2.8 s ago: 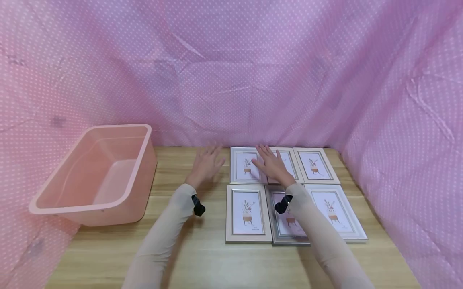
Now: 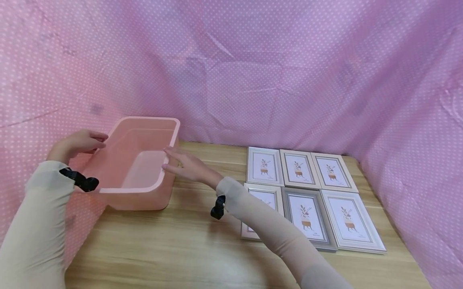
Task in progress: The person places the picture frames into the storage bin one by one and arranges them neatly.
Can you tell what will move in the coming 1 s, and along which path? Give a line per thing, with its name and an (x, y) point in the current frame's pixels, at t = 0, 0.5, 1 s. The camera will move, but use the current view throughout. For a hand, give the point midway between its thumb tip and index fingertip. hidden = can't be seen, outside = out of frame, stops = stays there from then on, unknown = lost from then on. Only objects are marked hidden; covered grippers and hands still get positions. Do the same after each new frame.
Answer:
pink plastic storage bin: (139, 163) (154, 163) hidden
left hand: (99, 142) (117, 144) unknown
right hand: (159, 157) (180, 154) unknown

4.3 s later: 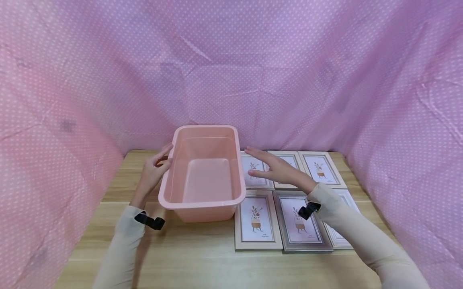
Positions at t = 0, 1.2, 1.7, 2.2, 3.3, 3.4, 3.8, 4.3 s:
right hand: (246, 162) (322, 148) (329, 154) (332, 159) (332, 164) (332, 164) (333, 164) (334, 160)

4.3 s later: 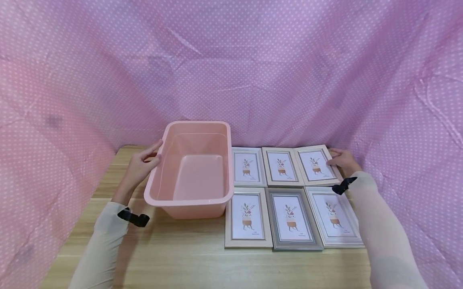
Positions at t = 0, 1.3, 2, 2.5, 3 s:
cream wooden picture frame: (318, 165) (319, 160) (316, 155) (308, 148) (295, 142)
right hand: (329, 157) (332, 147) (329, 140) (324, 134) (313, 127)

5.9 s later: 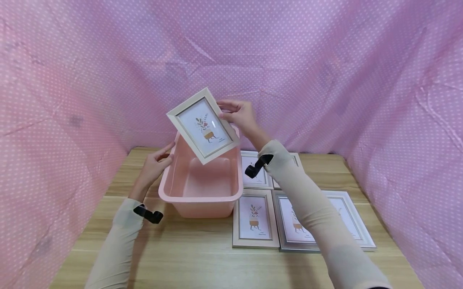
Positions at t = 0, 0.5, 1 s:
cream wooden picture frame: (203, 126) (201, 132) (203, 136)
right hand: (216, 108) (209, 115) (208, 119)

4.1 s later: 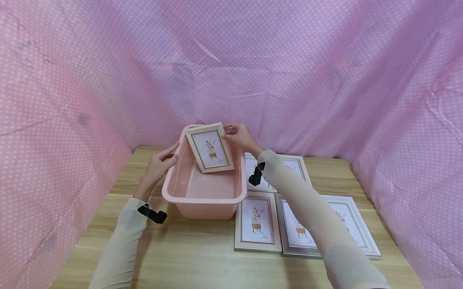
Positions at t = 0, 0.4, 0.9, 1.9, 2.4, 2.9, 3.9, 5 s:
right hand: (219, 132) (219, 128) (221, 129) (223, 130) (225, 130) (226, 130) (230, 129) (236, 128)

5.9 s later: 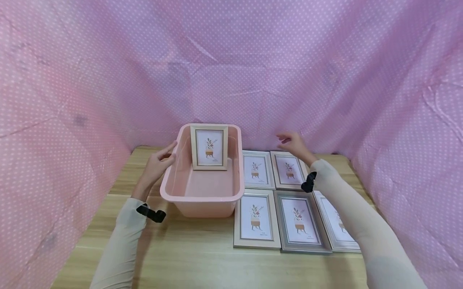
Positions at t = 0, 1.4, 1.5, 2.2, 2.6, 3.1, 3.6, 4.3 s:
right hand: (277, 141) (303, 159) stops

